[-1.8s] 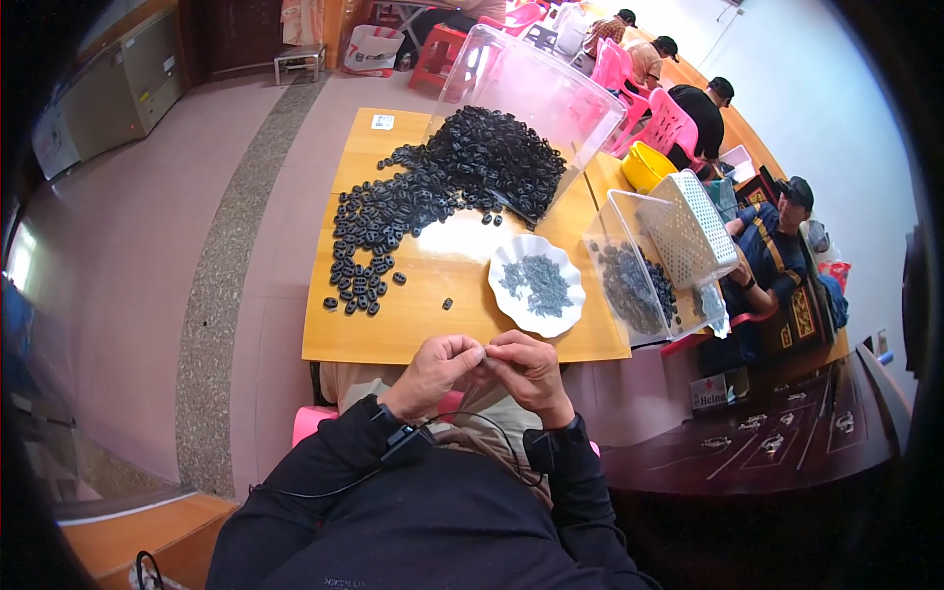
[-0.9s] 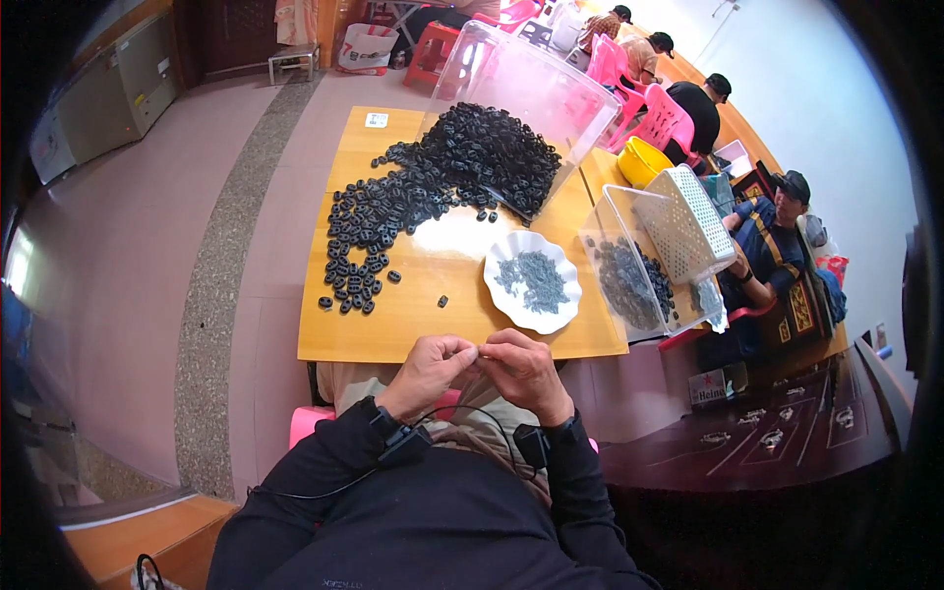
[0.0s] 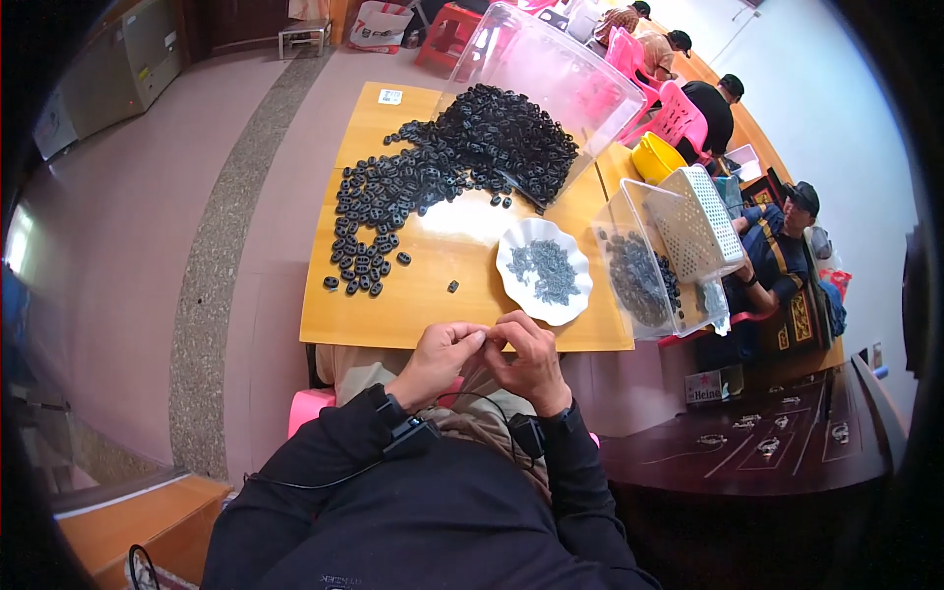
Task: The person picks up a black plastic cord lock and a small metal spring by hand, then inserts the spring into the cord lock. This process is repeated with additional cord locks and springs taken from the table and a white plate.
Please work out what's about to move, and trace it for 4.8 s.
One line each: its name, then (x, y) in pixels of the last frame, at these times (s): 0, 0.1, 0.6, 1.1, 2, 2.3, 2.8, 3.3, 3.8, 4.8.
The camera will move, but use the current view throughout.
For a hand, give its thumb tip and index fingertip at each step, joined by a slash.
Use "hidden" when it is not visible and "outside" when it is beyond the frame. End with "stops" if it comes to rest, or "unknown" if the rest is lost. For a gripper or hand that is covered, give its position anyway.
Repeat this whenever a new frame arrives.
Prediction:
small metal spring: hidden hidden hidden hidden hidden (536, 283) (483, 317) stops
left hand: (481, 334)/(496, 337) (482, 333)/(496, 333) (476, 331)/(482, 326) (476, 332)/(480, 326) (470, 322)/(472, 318) stops
right hand: (492, 339)/(496, 335) (496, 335)/(497, 332) (540, 280)/(537, 273) (530, 285)/(532, 283) (536, 285)/(539, 282) (537, 286)/(540, 281) (487, 317)/(487, 314) (490, 317)/(487, 315) stops

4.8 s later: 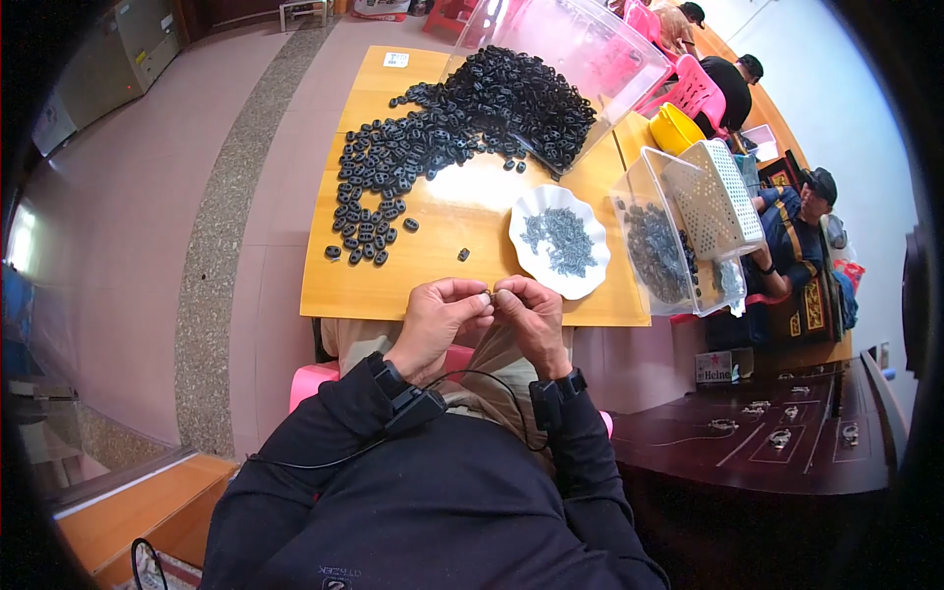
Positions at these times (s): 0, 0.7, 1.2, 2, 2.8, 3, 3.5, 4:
small black cord lock plunger: (490, 295) (490, 295) (487, 298) (492, 301) (491, 294) (471, 279) (420, 254) (428, 254)
black oval cord lock housing: (410, 224) (410, 224) (410, 224) (410, 224) (410, 224) (410, 224) (409, 225) (465, 238)
left hand: (483, 297)/(485, 291) (483, 298)/(485, 291) (484, 300)/(486, 293) (487, 304)/(489, 297) (484, 296)/(486, 288) (465, 282)/(466, 275) (417, 260)/(412, 253) (427, 257)/(424, 252)
right hand: (501, 292)/(496, 292) (498, 295)/(494, 295) (497, 298)/(492, 298) (498, 300)/(495, 303) (503, 292)/(497, 291) (497, 277)/(490, 276) (417, 228)/(418, 222) (459, 246)/(463, 231)

